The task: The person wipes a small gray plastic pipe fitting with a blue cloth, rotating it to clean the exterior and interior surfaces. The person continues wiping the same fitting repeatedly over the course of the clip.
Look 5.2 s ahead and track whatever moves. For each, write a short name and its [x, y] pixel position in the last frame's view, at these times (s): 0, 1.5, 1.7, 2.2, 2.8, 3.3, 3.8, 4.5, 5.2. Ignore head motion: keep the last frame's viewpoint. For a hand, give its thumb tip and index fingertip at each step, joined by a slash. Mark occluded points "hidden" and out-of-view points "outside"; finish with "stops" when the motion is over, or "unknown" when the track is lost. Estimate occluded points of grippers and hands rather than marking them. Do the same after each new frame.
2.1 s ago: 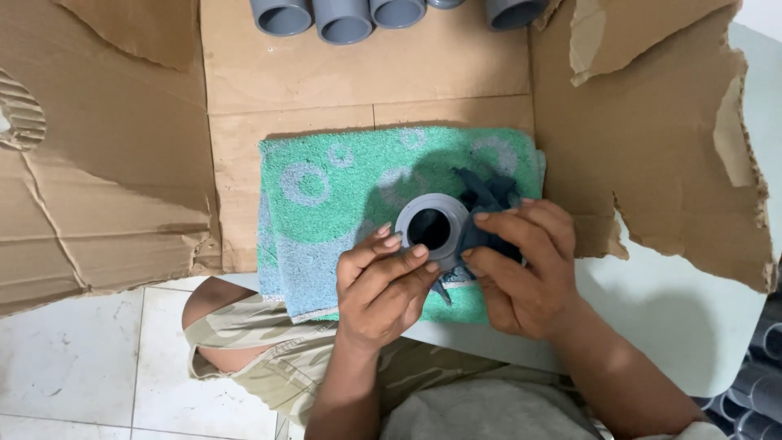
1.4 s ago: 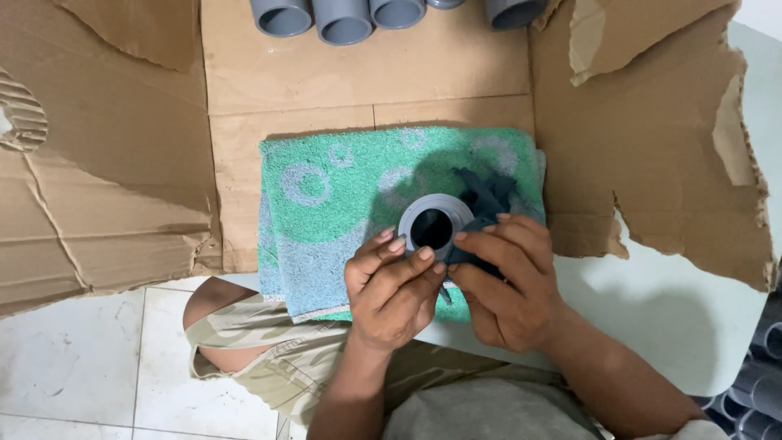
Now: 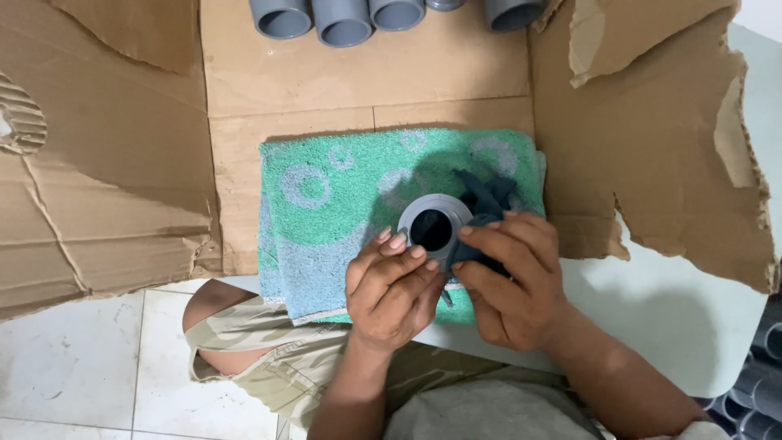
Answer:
left hand: [445, 268]/[435, 267] [434, 263]/[432, 257] [442, 265]/[439, 260] [446, 267]/[440, 266] [446, 266]/[434, 269] [448, 269]/[444, 272] [452, 270]/[446, 274] [450, 268]/[437, 267] [424, 262]/[433, 259]
right hand: [468, 281]/[463, 268] [478, 265]/[476, 257] [473, 278]/[466, 267] [483, 268]/[478, 256] [484, 241]/[478, 234] [480, 260]/[478, 249] [475, 281]/[468, 268] [498, 247]/[499, 242] [467, 255]/[462, 228]

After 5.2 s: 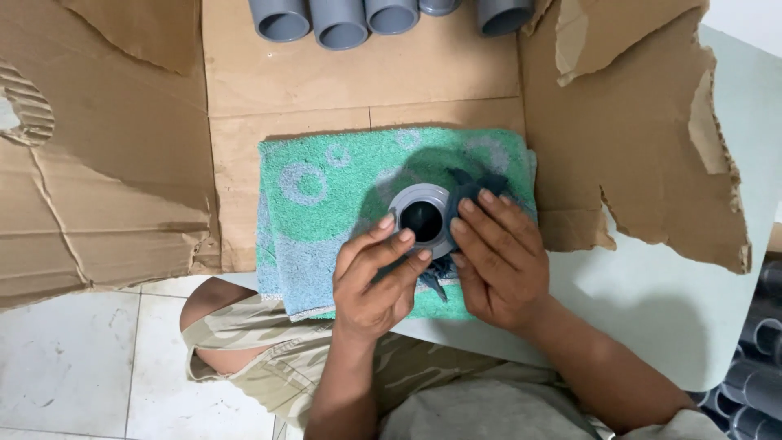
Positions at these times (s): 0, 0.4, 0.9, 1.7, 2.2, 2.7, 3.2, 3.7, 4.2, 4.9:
gray plastic pipe fitting: [423, 221] [423, 218] [427, 213] [397, 189] [414, 199] [414, 199] [396, 187] [420, 202] [426, 204] [419, 226]
dark blue cloth: [470, 214] [473, 213] [475, 218] [453, 217] [461, 228] [460, 227] [459, 218] [467, 213] [464, 209] [463, 221]
left hand: [419, 256]/[427, 252] [438, 250]/[420, 254] [434, 247]/[425, 244] [406, 244]/[385, 213] [419, 244]/[408, 226] [408, 241]/[412, 227] [422, 233]/[374, 190] [445, 260]/[395, 185] [434, 257]/[414, 198] [416, 259]/[406, 215]
right hand: [460, 249]/[455, 222] [464, 244]/[465, 213] [476, 252]/[483, 246] [424, 259]/[428, 226] [477, 221]/[475, 210] [453, 256]/[456, 216] [443, 243]/[433, 223] [456, 240]/[452, 202] [438, 259]/[445, 196] [447, 248]/[448, 230]

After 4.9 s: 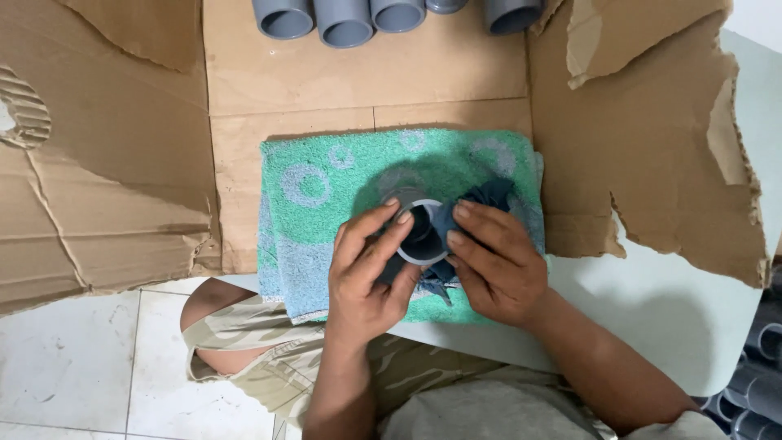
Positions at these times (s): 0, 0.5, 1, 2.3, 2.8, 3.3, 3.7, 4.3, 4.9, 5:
gray plastic pipe fitting: [422, 230] [436, 227] [435, 227] [440, 231] [437, 225] stops
dark blue cloth: [467, 225] [483, 223] [469, 216] [473, 221] stops
left hand: [419, 263]/[409, 218] [450, 266]/[412, 223] [442, 251]/[416, 237] [442, 259]/[434, 243] [438, 253]/[436, 249] [439, 248]/[431, 250] [437, 257]/[429, 245] [441, 253]/[437, 245] [445, 252]/[422, 240] [440, 257]/[420, 243]
right hand: [450, 252]/[452, 234] [500, 243]/[498, 227] [458, 264]/[456, 233] [459, 262]/[461, 248] [459, 263]/[453, 247] [458, 261]/[450, 244] [464, 259]/[453, 244] stops

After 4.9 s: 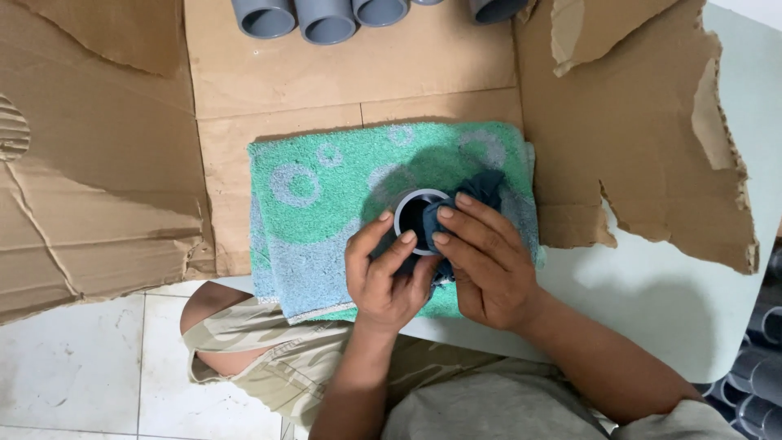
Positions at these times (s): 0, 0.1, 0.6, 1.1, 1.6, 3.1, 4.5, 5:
gray plastic pipe fitting: [424, 221] [425, 222] [423, 219] [413, 224] [416, 227] [417, 224] [408, 210] [413, 217]
left hand: [437, 246]/[412, 235] [432, 252]/[410, 239] [429, 258]/[416, 246] [428, 259]/[421, 260] [426, 263]/[422, 271] [423, 257]/[401, 237] [424, 246]/[398, 224] [428, 255]/[357, 193]
right hand: [455, 249]/[442, 234] [457, 250]/[444, 236] [455, 250]/[442, 236] [456, 258]/[436, 247] [452, 255]/[436, 241] [453, 246]/[446, 235] [452, 235]/[451, 217] [463, 241]/[461, 227]

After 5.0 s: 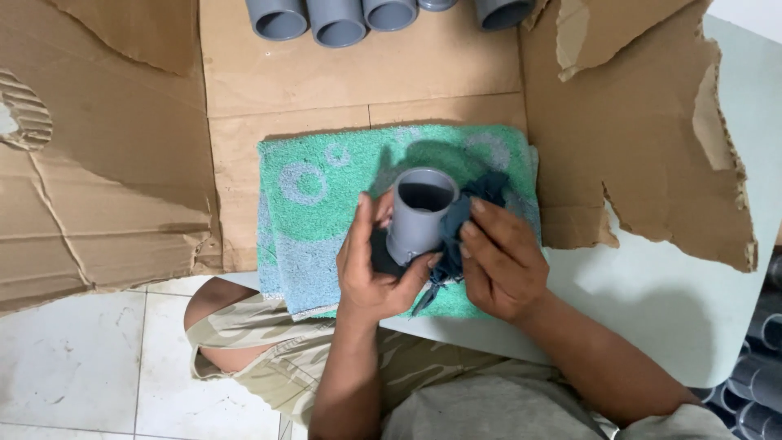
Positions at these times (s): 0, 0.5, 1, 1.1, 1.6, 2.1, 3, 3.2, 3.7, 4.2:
left hand: [433, 253]/[366, 191] [419, 250]/[387, 190] [438, 271]/[414, 204] [439, 270]/[415, 206] [408, 268]/[399, 216] [417, 258]/[401, 215] [417, 254]/[392, 220] [413, 252]/[397, 214] [416, 253]/[406, 234] [421, 259]/[397, 222]
right hand: [468, 240]/[467, 226] [444, 292]/[433, 244] [458, 314]/[432, 245] [459, 310]/[432, 243] [421, 329]/[416, 252] [419, 316]/[420, 240] [436, 274]/[451, 208] [417, 303]/[422, 247] [448, 248]/[469, 192] [407, 301]/[415, 234]

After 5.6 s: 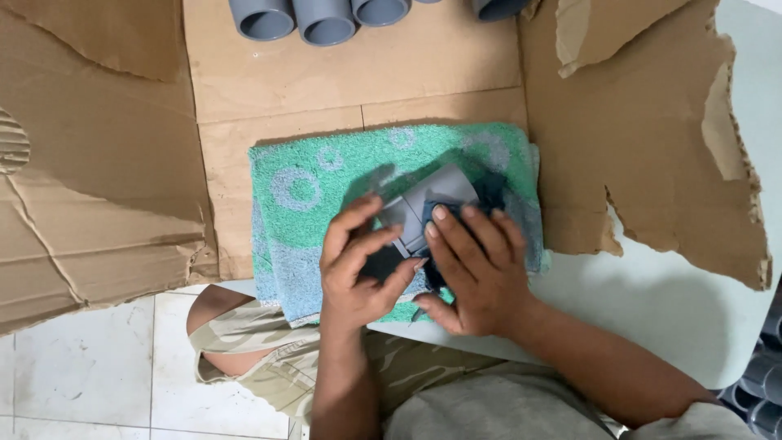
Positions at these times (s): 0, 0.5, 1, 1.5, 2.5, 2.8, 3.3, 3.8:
dark blue cloth: [464, 226] [464, 228] [457, 227] [465, 242] [471, 214] [472, 225] [465, 211] [464, 241]
right hand: [416, 296]/[432, 229] [413, 311]/[419, 245] [398, 295]/[406, 232] [426, 316]/[430, 249] [417, 288]/[439, 210] [423, 308]/[436, 235] [429, 288]/[440, 220] [476, 275]/[462, 254]

